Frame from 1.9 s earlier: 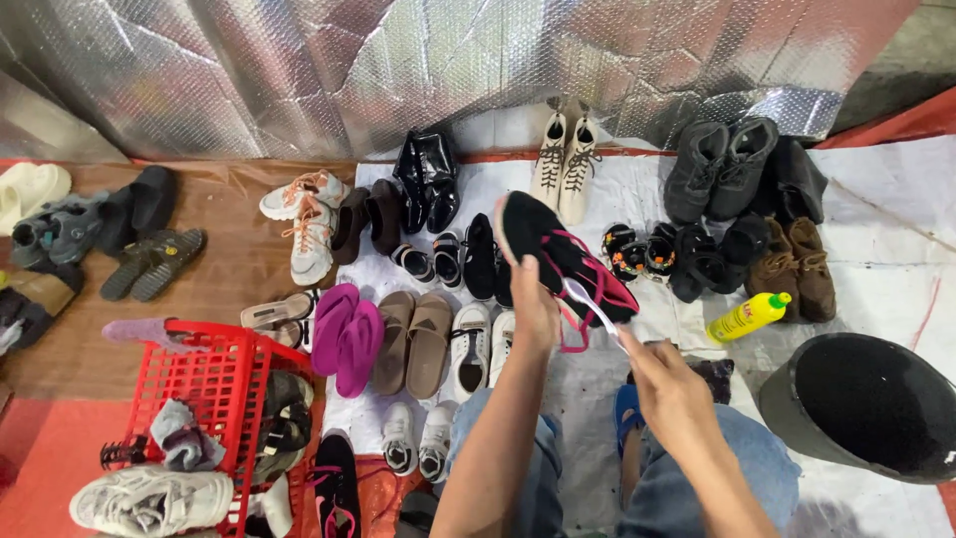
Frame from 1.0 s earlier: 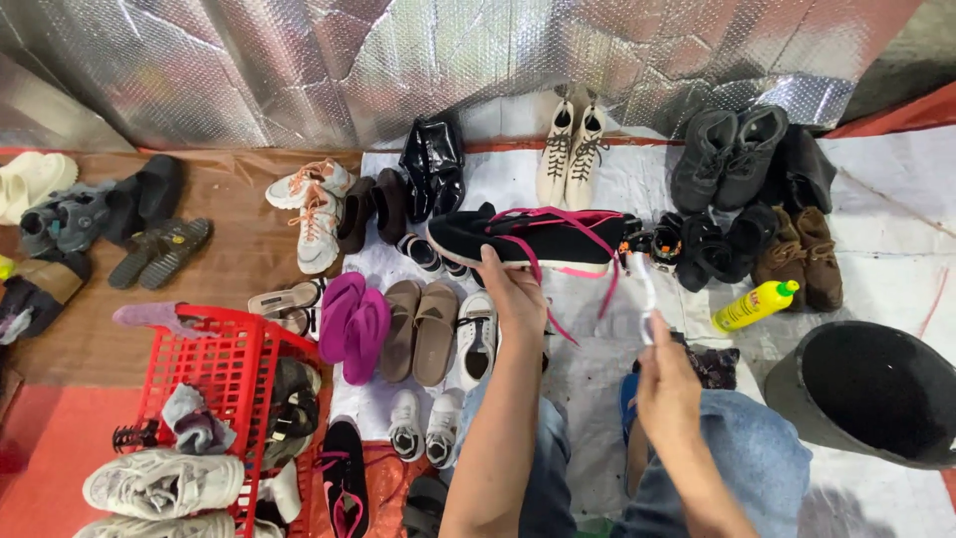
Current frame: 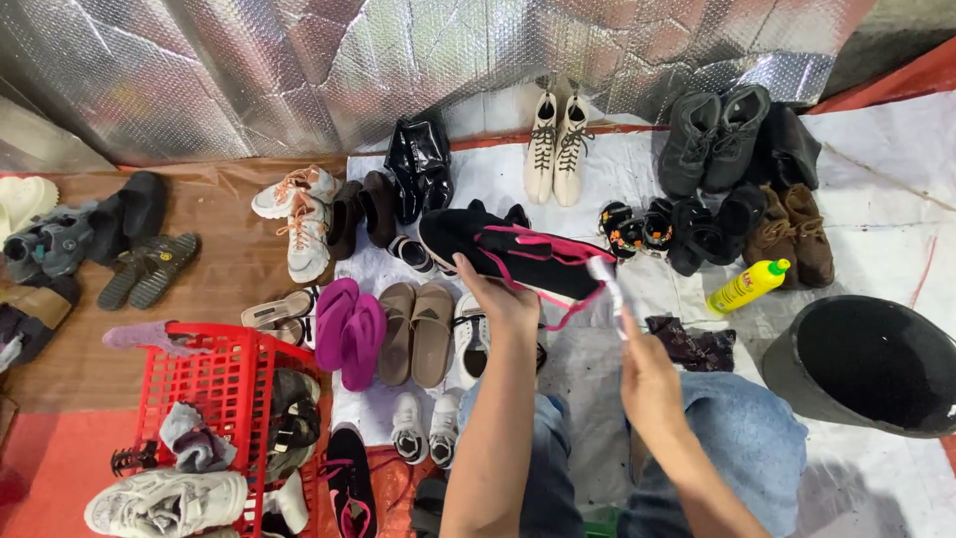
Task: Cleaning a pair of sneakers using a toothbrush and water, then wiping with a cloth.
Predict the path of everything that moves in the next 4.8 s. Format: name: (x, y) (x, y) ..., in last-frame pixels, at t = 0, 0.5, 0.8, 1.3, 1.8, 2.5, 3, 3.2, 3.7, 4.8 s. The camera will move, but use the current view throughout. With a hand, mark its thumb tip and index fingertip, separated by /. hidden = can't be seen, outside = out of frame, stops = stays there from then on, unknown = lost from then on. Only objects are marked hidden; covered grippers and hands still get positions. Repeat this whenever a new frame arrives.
black sneaker with pink laces: (515, 256) (508, 256) (535, 257) (543, 259) (563, 267) (574, 268) (566, 264) (574, 267) (568, 265) (566, 260)
white and purple toothbrush: (614, 294) (663, 292) (673, 302) (633, 346) (639, 288) (664, 269) (703, 281) (634, 286) (637, 260) (613, 267)
left hand: (454, 255)/(478, 230) (439, 265)/(466, 228) (478, 240)/(512, 227) (500, 235)/(542, 224) (527, 236)/(574, 235) (555, 243)/(547, 225) (551, 237)/(535, 221) (555, 242)/(540, 224) (544, 244)/(536, 227) (534, 252)/(542, 226)
right hand: (627, 350)/(621, 310) (668, 360)/(669, 313) (668, 364)/(677, 320) (676, 387)/(663, 353) (686, 328)/(674, 296) (684, 312)/(681, 292) (733, 328)/(727, 303) (678, 318)/(665, 302) (670, 305)/(658, 288) (634, 319)/(627, 281)

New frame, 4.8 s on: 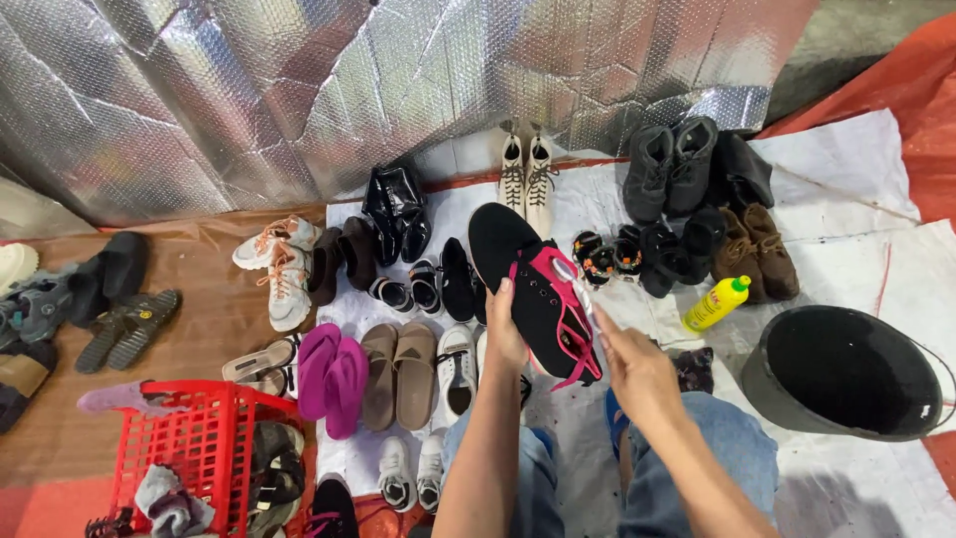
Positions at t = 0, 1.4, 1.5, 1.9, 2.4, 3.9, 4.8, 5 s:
black sneaker with pink laces: (536, 290) (528, 298) (525, 299) (529, 301) (540, 307) (551, 308) (549, 312) (544, 304)
white and purple toothbrush: (581, 294) (568, 313) (566, 321) (615, 320) (606, 257) (629, 271) (657, 260) (655, 275)
left hand: (505, 285)/(512, 258) (490, 281)/(520, 275) (486, 281)/(525, 266) (484, 283)/(514, 270) (491, 274)/(537, 276) (513, 263)/(548, 275) (509, 268)/(539, 286) (502, 259)/(536, 279)
right hand: (606, 343)/(595, 307) (605, 365)/(588, 330) (606, 370)/(586, 336) (646, 382)/(634, 341) (582, 308)/(594, 285) (654, 321)/(648, 281) (669, 318)/(665, 280) (671, 337)/(666, 299)

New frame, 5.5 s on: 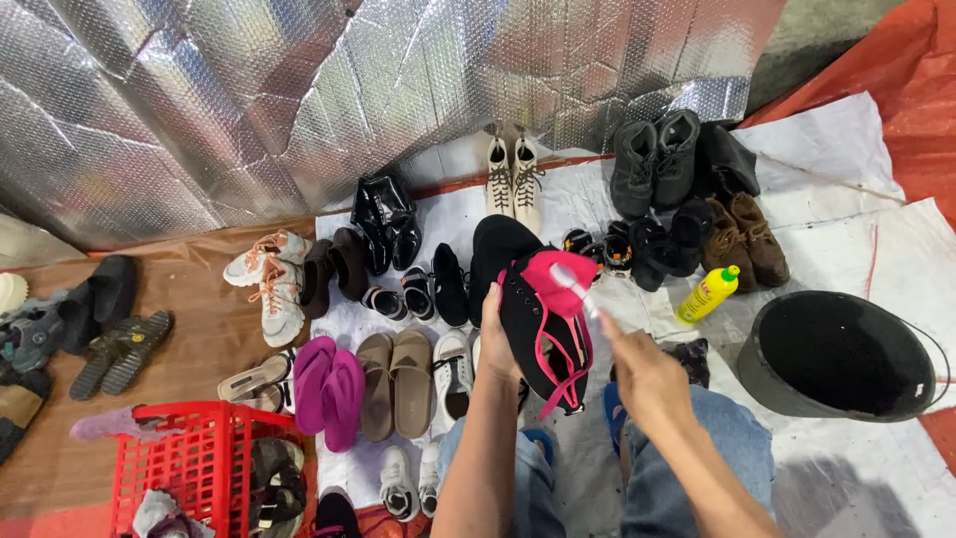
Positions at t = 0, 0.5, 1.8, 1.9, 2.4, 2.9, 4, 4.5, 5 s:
black sneaker with pink laces: (535, 308) (538, 309) (535, 314) (539, 313) (579, 281) (568, 284) (571, 285) (549, 286) (549, 288)
white and purple toothbrush: (584, 297) (615, 305) (604, 314) (610, 318) (656, 312) (643, 311) (648, 305) (651, 291) (600, 269)
left hand: (491, 288)/(529, 277) (499, 290)/(537, 277) (485, 313)/(516, 292) (488, 307)/(519, 282) (573, 311)/(507, 272) (555, 292)/(504, 266) (547, 289)/(544, 293) (525, 283)/(525, 297) (518, 284)/(522, 296)
right hand: (621, 352)/(601, 313) (638, 364)/(634, 323) (607, 373)/(594, 351) (601, 380)/(593, 348) (606, 345)/(627, 325) (601, 341)/(615, 335) (619, 334)/(627, 333) (664, 340)/(655, 324) (641, 281)/(628, 270)

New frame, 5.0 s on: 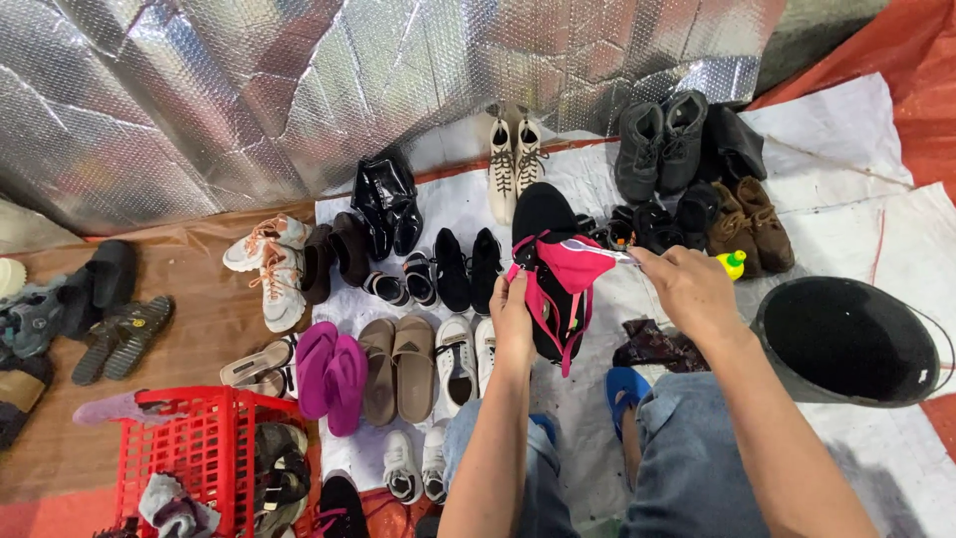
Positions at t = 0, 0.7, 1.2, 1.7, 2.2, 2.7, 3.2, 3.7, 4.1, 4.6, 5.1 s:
black sneaker with pink laces: (553, 272) (540, 273) (549, 267) (557, 267) (551, 272) (560, 265) (550, 263) (541, 253) (551, 251) stops
white and purple toothbrush: (605, 253) (587, 306) (585, 289) (605, 256) (595, 303) (615, 269) (596, 281) (589, 283) (568, 302) (565, 290) (586, 286)
right hand: (646, 265)/(633, 254) (633, 318)/(615, 310) (629, 306)/(615, 298) (656, 259)/(638, 249) (638, 311)/(620, 300) (655, 282)/(638, 269) (643, 297)/(626, 287) (633, 318)/(614, 289) (611, 331)/(596, 314) (604, 323)/(592, 313) (632, 324)/(619, 309)

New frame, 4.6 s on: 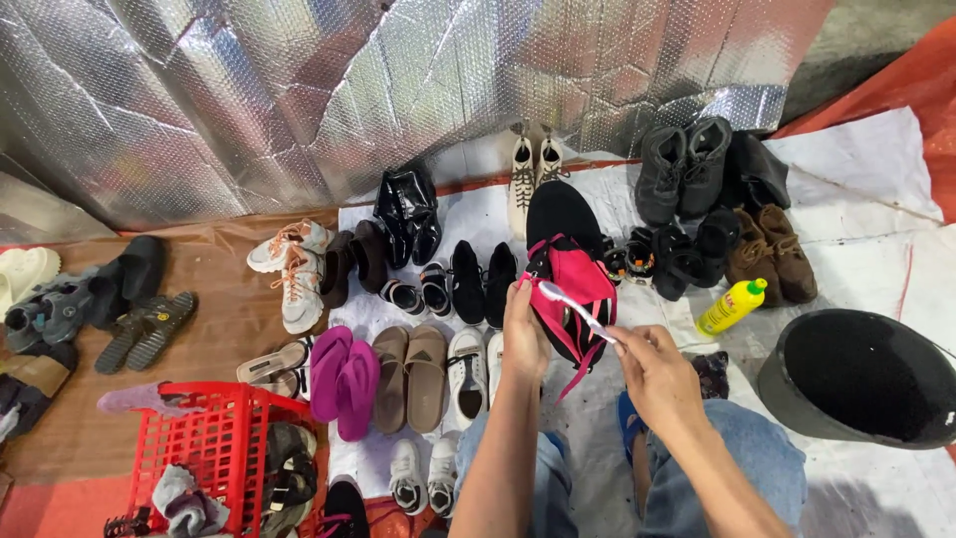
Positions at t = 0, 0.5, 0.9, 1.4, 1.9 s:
white and purple toothbrush: (580, 311) (601, 307) (608, 305) (597, 298) (610, 310)
right hand: (618, 345)/(606, 334) (647, 348)/(633, 332) (654, 336)/(643, 323) (646, 319)/(627, 312) (662, 339)/(648, 325)

